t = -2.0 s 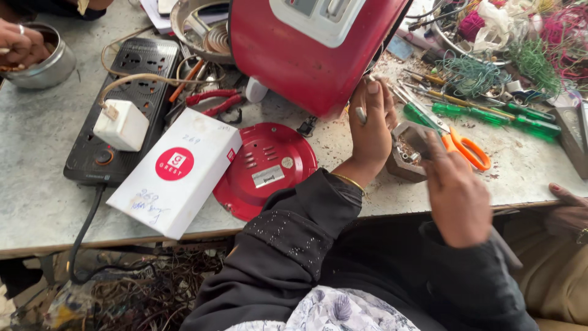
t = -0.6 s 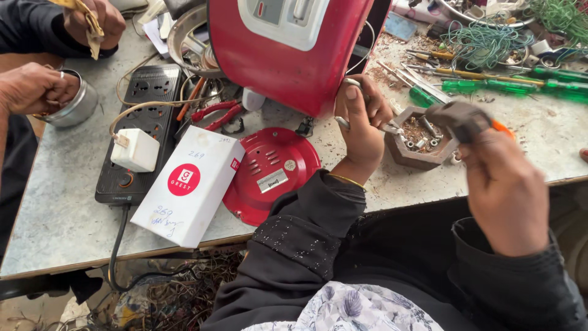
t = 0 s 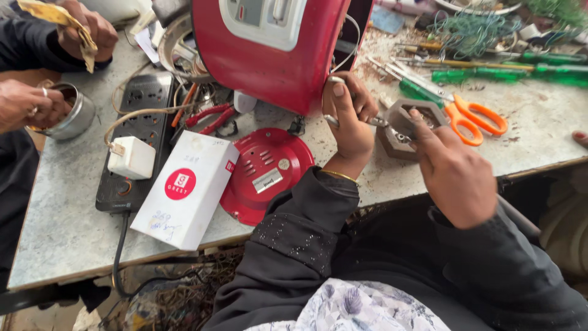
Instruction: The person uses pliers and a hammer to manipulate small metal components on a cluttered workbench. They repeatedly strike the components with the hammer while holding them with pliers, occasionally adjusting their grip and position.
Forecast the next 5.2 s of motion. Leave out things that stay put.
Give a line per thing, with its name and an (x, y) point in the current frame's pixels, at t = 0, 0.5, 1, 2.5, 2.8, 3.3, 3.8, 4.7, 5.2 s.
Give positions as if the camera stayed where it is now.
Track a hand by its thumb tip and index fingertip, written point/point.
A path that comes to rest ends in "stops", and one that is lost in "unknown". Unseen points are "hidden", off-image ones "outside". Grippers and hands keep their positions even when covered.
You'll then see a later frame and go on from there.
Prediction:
claw hammer with dark handle: (464, 170) (474, 136) (523, 123) stops
silver metal pliers: (354, 114) (350, 115) (350, 109) (373, 89) (371, 86) (367, 79) (365, 78) (367, 79) (368, 82)
left hand: (337, 82)/(355, 92) (334, 82)/(352, 93) (346, 86)/(361, 86) (382, 87)/(388, 68) (382, 79)/(385, 60) (377, 72)/(377, 54) (373, 63)/(379, 50) (374, 66)/(378, 62) (378, 70)/(383, 67)
right hand: (423, 149)/(419, 120) (452, 125)/(454, 119) (486, 103)/(494, 81) (425, 112)/(422, 102) (411, 117)/(411, 108) (410, 123)/(399, 115) (406, 101)/(407, 95) (454, 63)/(443, 62) (478, 91)/(471, 84)

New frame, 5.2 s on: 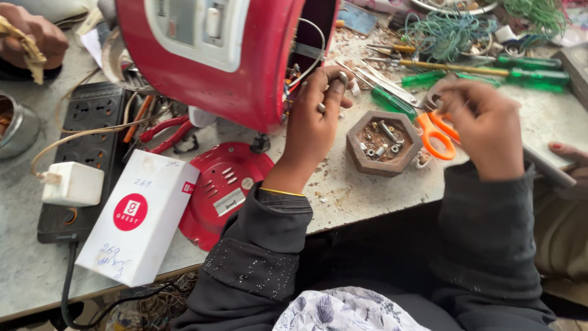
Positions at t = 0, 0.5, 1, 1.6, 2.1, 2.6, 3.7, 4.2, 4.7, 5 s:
silver metal pliers: (333, 94) (329, 93) (327, 89) (332, 87) (335, 85) (333, 88) (360, 109) (357, 112) (341, 121) (329, 126)
small white ceramic terminal with metal inserts: (423, 158) (423, 158) (430, 168) hidden hidden (396, 130) (411, 123) (410, 128) (391, 139) (381, 149)
left hand: (342, 81)/(348, 77) (340, 79)/(346, 73) (345, 75)/(350, 68) (348, 77)/(343, 62) (346, 79)/(342, 69) (348, 80)/(343, 66) (351, 90)/(352, 72) (352, 92)/(355, 73) (315, 86)/(332, 81) (294, 84)/(327, 82)
right hand: (452, 98)/(445, 90) (440, 156)/(437, 142) (422, 174)/(424, 163) (396, 150)/(377, 132) (394, 152)/(374, 138) (414, 131)/(410, 118) (415, 134)/(420, 115) (411, 136)/(417, 122) (398, 143)/(404, 132) (387, 154)/(392, 135)

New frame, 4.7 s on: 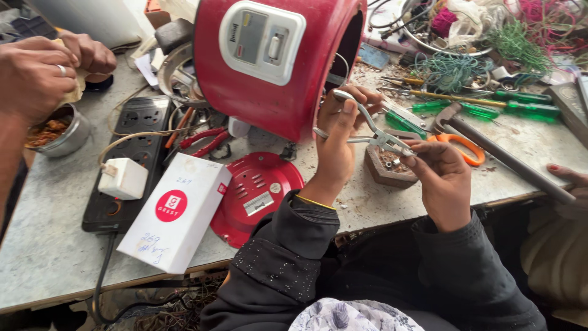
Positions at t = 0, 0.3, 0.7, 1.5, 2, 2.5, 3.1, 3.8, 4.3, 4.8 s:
claw hammer with dark handle: (503, 156) (503, 156) (503, 156) (503, 156) (496, 156) (498, 150) (458, 182) (485, 156) (491, 157) (491, 157)
silver metal pliers: (369, 133) (359, 136) (372, 137) (359, 140) (357, 141) (347, 139) (345, 138) (342, 142) (339, 138) (360, 131)
small white ceramic terminal with metal inserts: (408, 153) (400, 161) (399, 156) (391, 153) (376, 155) (370, 153) (370, 154) (373, 154) (376, 152) (387, 150)
left hand: (350, 103)/(363, 100) (334, 99)/(360, 101) (356, 103)/(363, 102) (321, 115)/(357, 116) (341, 119)/(372, 119) (330, 115)/(350, 115) (324, 112)/(342, 112) (325, 116)/(340, 113) (308, 110)/(329, 106) (353, 102)/(351, 72)
right hand: (411, 160)/(417, 150) (401, 169)/(405, 152) (402, 170)/(405, 149) (456, 145)/(460, 133) (463, 147)/(475, 136) (492, 141)/(497, 125) (445, 180)/(456, 151) (457, 142)/(455, 124) (378, 160)/(378, 141) (390, 156)/(395, 145)

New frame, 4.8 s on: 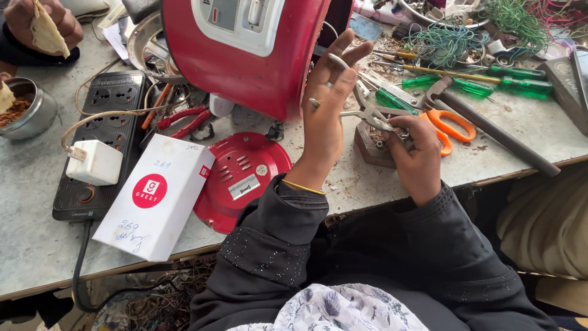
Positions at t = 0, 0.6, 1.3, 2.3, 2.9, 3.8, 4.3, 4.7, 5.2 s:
claw hammer with dark handle: (490, 129) (490, 129) (490, 129) (490, 129) (490, 129) (470, 148) (428, 181) (425, 177) (418, 157)
silver metal pliers: (358, 107) (369, 108) (365, 111) (357, 114) (362, 99) (366, 94) (357, 100) (355, 100) (348, 93)
small white ceramic terminal with metal inserts: (386, 127) (384, 131) (383, 131) (368, 133) (370, 133) hidden hidden hidden hidden
left hand: (351, 74)/(349, 41) (378, 85)/(383, 59) (379, 84)/(384, 71) (371, 90)/(379, 89) (371, 60)/(389, 79) (366, 57)/(383, 79) (357, 65)/(371, 83) (359, 69)/(371, 81) (347, 60)/(364, 78)
right hand: (387, 134)/(392, 123) (389, 138)/(392, 127) (391, 141)/(392, 132) (384, 135)/(372, 127) (411, 137)/(414, 123) (469, 166)/(474, 146) (430, 200)/(435, 168) (427, 191)/(433, 161) (428, 177)/(423, 146)

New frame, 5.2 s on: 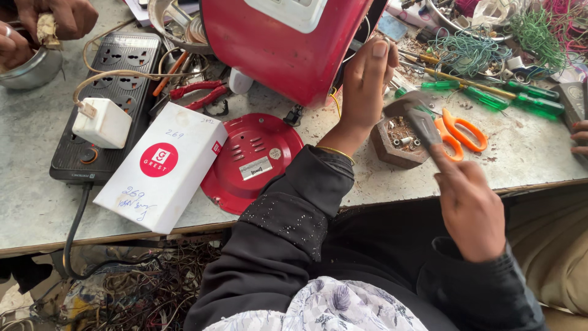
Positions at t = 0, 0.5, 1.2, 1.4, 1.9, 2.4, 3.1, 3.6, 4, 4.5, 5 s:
claw hammer with dark handle: (439, 154) (450, 157) (490, 158) (452, 163) (455, 156) (445, 159) (459, 151) (493, 131) (503, 127) stops
silver metal pliers: (375, 81) (386, 86) (390, 90) (404, 85) (405, 75) (397, 77) (393, 81) (384, 80) (393, 86) (408, 89) (403, 83)
small white ceramic terminal with metal inserts: hidden hidden hidden hidden hidden hidden (384, 123) (389, 120) (403, 117) (404, 130) (406, 125)
left hand: (380, 46)/(392, 67) (407, 56)/(413, 71) (406, 63)/(412, 82) (407, 62)/(417, 85) (400, 53)/(412, 81) (392, 51)/(404, 81) (388, 49)/(395, 83) (358, 38)/(400, 71) (359, 43)/(408, 77) (434, 51)/(441, 35) (423, 51)/(426, 31)
right hand: (442, 177)/(443, 144) (454, 178)/(460, 149) (475, 189)/(513, 147) (444, 191)/(464, 146) (445, 186)/(466, 143) (432, 185)/(446, 144) (450, 176)/(461, 138) (479, 139)/(480, 114) (406, 152)/(422, 112) (395, 134)/(413, 110) (401, 136)/(414, 110)

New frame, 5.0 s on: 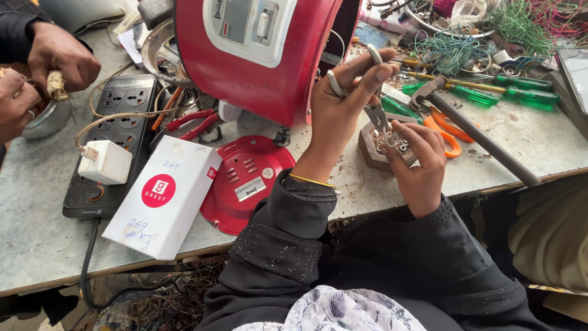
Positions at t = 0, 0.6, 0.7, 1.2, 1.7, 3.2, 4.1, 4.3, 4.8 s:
claw hammer with dark handle: (478, 134) (478, 134) (478, 134) (478, 134) (472, 134) (410, 177) (416, 176) (486, 144) (406, 182)
silver metal pliers: (372, 103) (376, 108) (375, 108) (372, 115) (363, 113) (349, 102) (349, 106) (353, 102) (345, 103)
small white ceramic terminal with metal inserts: (384, 141) (386, 141) (386, 143) (372, 150) (360, 151) (351, 140) stops
left hand: (385, 73)/(388, 53) (394, 82)/(398, 67) (394, 82)/(398, 69) (382, 81)/(398, 97) (378, 83)/(394, 104) (345, 65)/(358, 100) (344, 63)/(360, 99) (346, 66)/(355, 100) (346, 70)/(363, 104)
right hand: (386, 149)/(393, 124) (384, 151)/(394, 125) (380, 154)/(389, 127) (365, 159)/(370, 137) (470, 135)/(470, 120) (417, 194)/(416, 156) (428, 195)/(427, 156) (463, 191)/(485, 144) (416, 192)/(415, 150)

